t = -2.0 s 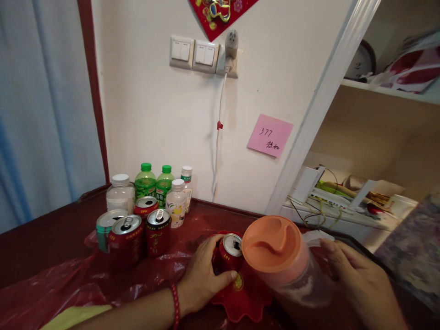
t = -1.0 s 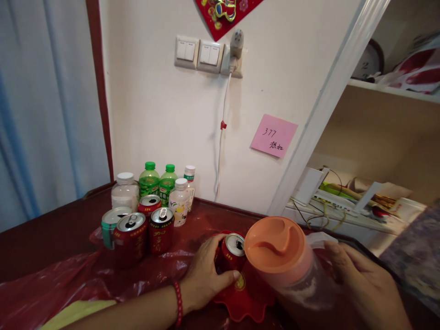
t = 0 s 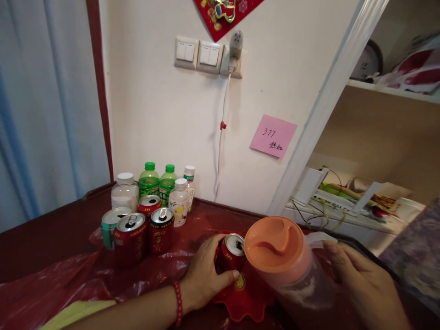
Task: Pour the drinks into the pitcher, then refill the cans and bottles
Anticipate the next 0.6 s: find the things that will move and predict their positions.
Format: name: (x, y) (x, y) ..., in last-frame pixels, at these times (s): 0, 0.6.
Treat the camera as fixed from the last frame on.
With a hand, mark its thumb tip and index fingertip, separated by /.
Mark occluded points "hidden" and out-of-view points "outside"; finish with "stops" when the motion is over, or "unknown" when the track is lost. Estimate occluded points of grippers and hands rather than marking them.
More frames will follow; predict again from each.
right hand: (323, 241)/(327, 265) (324, 241)/(318, 255)

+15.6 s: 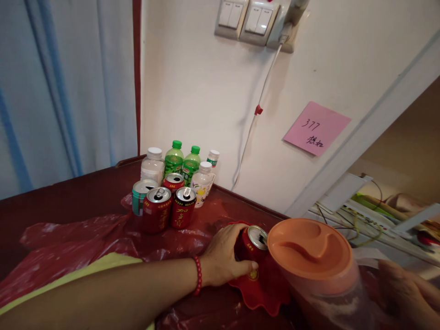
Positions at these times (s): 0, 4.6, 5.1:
clear pitcher with orange lid: hidden (330, 282) (338, 270)
left hand: (257, 270)/(253, 231) (255, 256)/(250, 223) (254, 252)/(250, 221)

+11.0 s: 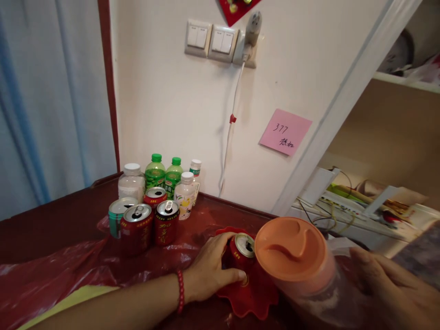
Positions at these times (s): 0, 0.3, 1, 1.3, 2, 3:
clear pitcher with orange lid: (313, 286) (313, 278) (318, 247) (313, 247) (315, 250) (315, 250)
left hand: (244, 278)/(240, 237) (243, 269)/(242, 233) (243, 263)/(240, 231) (244, 264)/(241, 232) (240, 263)/(232, 225) (221, 223)/(219, 216)
right hand: (345, 251)/(343, 260) (355, 244)/(348, 255) (393, 250)/(373, 268) (386, 251)/(363, 269) (406, 263)/(378, 263) (232, 266)/(245, 218)

